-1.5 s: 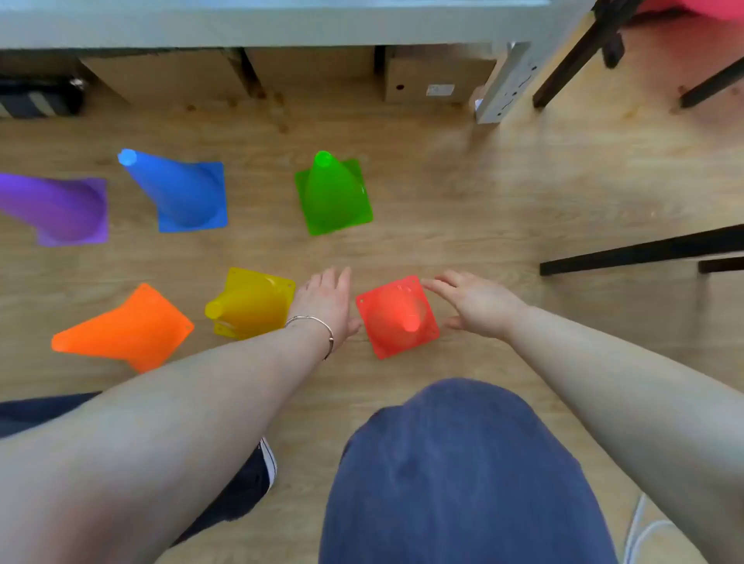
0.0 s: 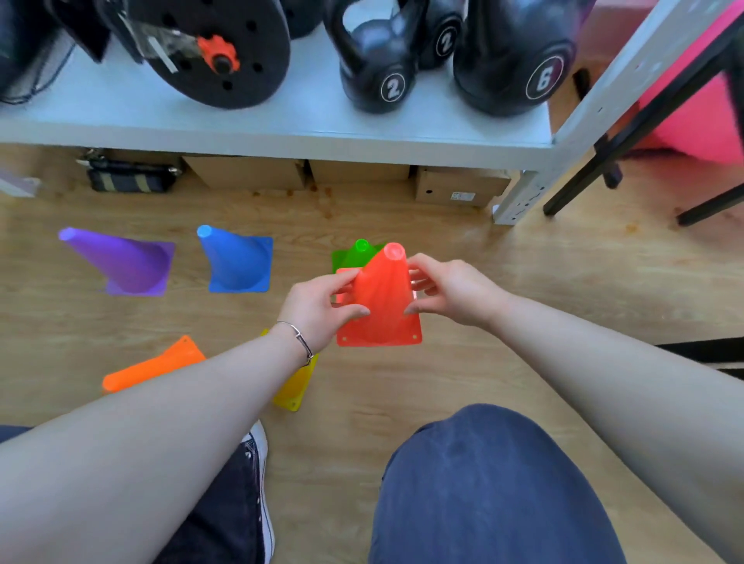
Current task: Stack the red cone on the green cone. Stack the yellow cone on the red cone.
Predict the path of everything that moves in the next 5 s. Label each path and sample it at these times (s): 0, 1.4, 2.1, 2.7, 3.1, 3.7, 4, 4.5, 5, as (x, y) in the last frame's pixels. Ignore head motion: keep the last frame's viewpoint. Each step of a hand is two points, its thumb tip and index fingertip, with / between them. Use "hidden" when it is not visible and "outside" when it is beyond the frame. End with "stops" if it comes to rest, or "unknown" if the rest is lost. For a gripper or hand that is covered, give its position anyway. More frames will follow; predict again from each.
red cone: (381, 298) (357, 267) (358, 268) (375, 284) (414, 301) (405, 312) stops
left hand: (368, 314)/(361, 272) (347, 277)/(344, 255) (349, 276)/(345, 258) (364, 295)/(361, 269) (399, 311)/(397, 283) (395, 304)/(385, 277) (377, 267)/(358, 226) (270, 267)/(246, 222) (213, 359)/(197, 320)
right hand: (405, 315)/(400, 273) (370, 273)/(369, 245) (375, 274)/(370, 246) (389, 296)/(387, 261) (424, 317)/(428, 280) (438, 302)/(449, 279) (429, 268)/(443, 234) (338, 262)/(342, 222) (298, 322)/(292, 308)

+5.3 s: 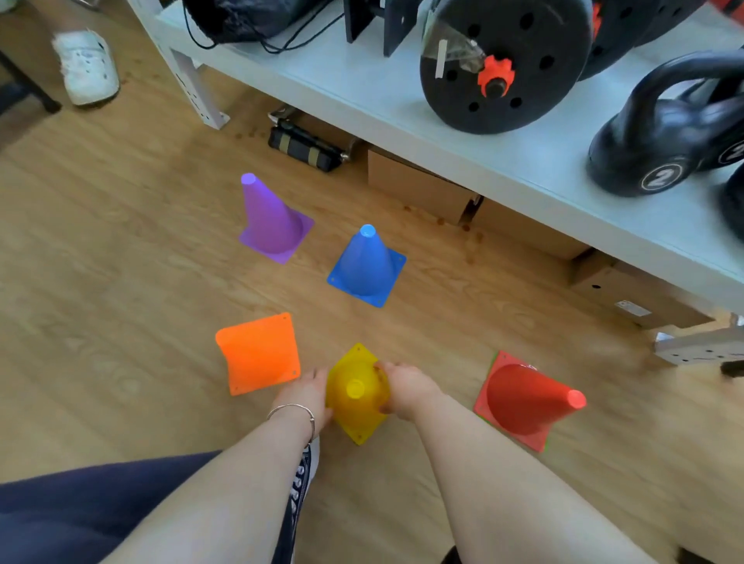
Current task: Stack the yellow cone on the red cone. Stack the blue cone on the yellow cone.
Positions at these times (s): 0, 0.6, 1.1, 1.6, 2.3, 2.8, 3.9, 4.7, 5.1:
yellow cone: (357, 392) (400, 385) (593, 344) (706, 404) (577, 412) (560, 408) (536, 407) stops
blue cone: (367, 265) (367, 265) (367, 265) (367, 265) (367, 265) (367, 265) (367, 265) (367, 265) (378, 276)
left hand: (332, 410)/(328, 370) (375, 398)/(364, 345) (490, 328)/(492, 280) (577, 367)/(593, 324) (521, 400)/(531, 365) (517, 407)/(521, 369) (447, 256)/(443, 198) (332, 258)/(337, 222) (355, 278)/(357, 260)
right hand: (382, 408)/(378, 366) (403, 394)/(402, 348) (535, 346)/(545, 308) (627, 394)/(645, 367) (558, 423)/(575, 400) (550, 430)/(566, 395) (541, 274)/(582, 228) (386, 276)/(403, 241) (385, 289)/(397, 257)

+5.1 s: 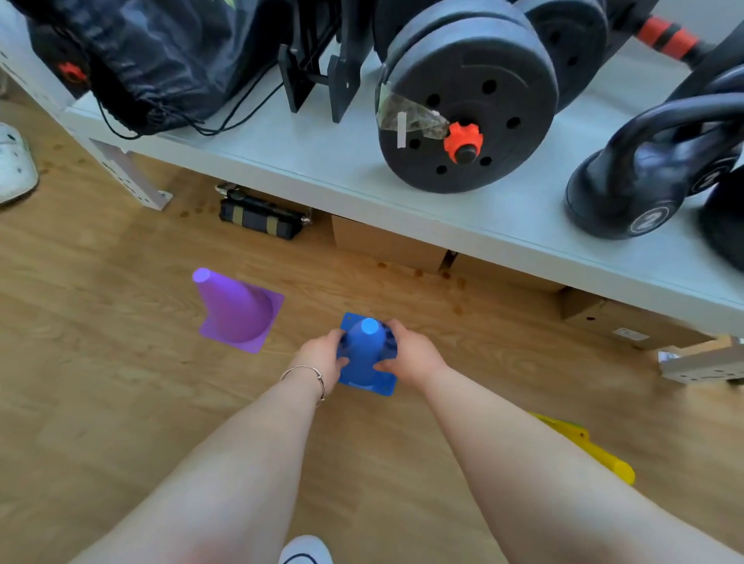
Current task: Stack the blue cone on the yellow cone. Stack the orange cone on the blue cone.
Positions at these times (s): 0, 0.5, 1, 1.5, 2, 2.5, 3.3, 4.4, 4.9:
blue cone: (366, 351) (445, 363) (626, 410) (622, 471) (581, 479) stops
orange cone: (214, 446) (214, 446) (214, 446) (214, 446) (214, 446) (214, 446) (214, 446) (214, 446) (252, 464)
left hand: (341, 359)/(340, 336) (421, 371)/(416, 336) (588, 413)/(587, 362) (589, 469)/(585, 421) (560, 482)/(556, 438) (542, 463)/(535, 421) (304, 389)/(290, 320) (189, 509)/(178, 459) (225, 512)/(202, 463)
right hand: (377, 367)/(382, 325) (462, 374)/(466, 329) (648, 432)/(657, 374) (640, 488)/(644, 439) (597, 503)/(598, 456) (612, 493)/(604, 449) (426, 396)/(424, 337) (268, 476)/(248, 431) (266, 485)/(258, 430)

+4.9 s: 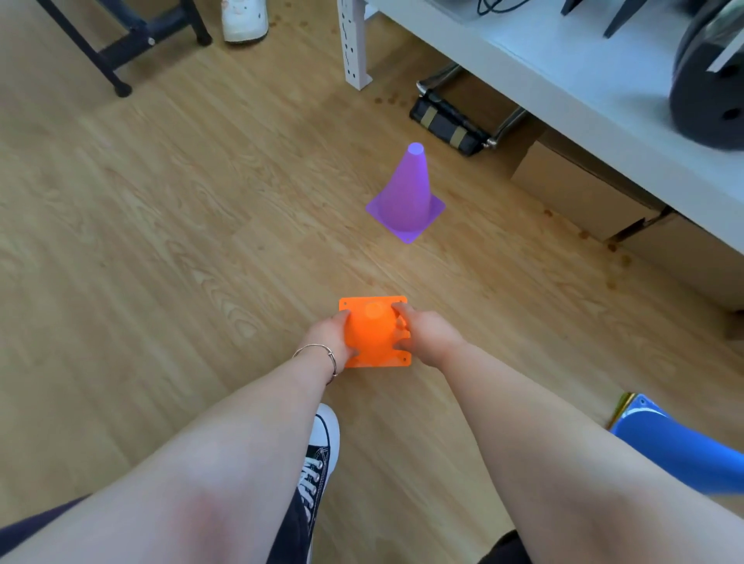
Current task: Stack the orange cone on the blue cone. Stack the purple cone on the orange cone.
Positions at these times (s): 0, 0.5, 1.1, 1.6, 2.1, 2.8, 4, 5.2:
orange cone: (374, 330) (476, 304) outside outside (701, 481) (680, 469) (664, 446) (664, 446)
left hand: (356, 350)/(345, 309) (446, 324)/(439, 275) (736, 382)/(740, 319) (734, 473)/(740, 419) (666, 474)/(675, 426) (655, 466)/(655, 419) (620, 199)/(655, 122) (378, 186)/(392, 155)
right hand: (394, 346)/(396, 303) (494, 329)/(500, 278) outside outside (712, 512)/(736, 470) (687, 499)/(714, 459) outside (417, 205)/(439, 189)

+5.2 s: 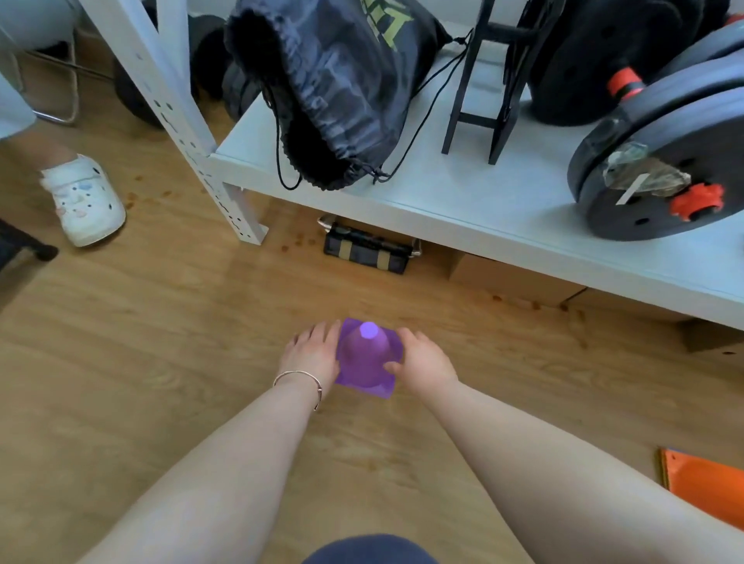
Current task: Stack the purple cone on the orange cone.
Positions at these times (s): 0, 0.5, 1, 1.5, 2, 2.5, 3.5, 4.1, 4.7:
purple cone: (369, 355) (390, 352) (465, 388) (538, 431) (703, 451) outside outside outside (720, 508)
left hand: (336, 360)/(335, 318) (369, 364)/(365, 331) (447, 391)/(444, 364) (528, 432)/(528, 393) (695, 448)/(694, 412) outside outside outside/(742, 492) (695, 502)/(647, 484)
right hand: (387, 365)/(397, 332) (392, 367)/(408, 334) (473, 399)/(479, 363) (548, 444)/(548, 401) (720, 468)/(708, 415) outside outside outside outside

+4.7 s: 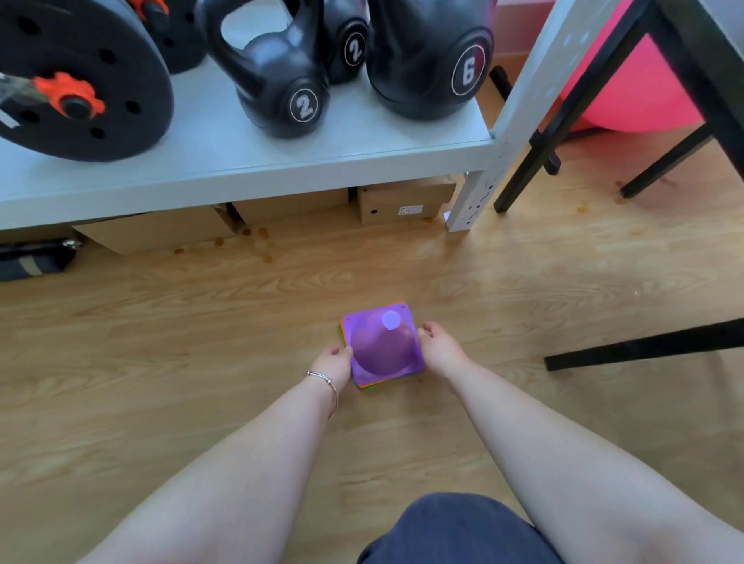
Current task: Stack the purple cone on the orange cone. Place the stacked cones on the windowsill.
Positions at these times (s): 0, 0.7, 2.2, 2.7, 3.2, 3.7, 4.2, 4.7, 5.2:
purple cone: (384, 342) (388, 360) hidden hidden hidden hidden hidden hidden hidden
left hand: (353, 349)/(339, 351) (363, 338)/(369, 365) unknown
right hand: (420, 330)/(424, 323) (421, 350)/(421, 357) unknown

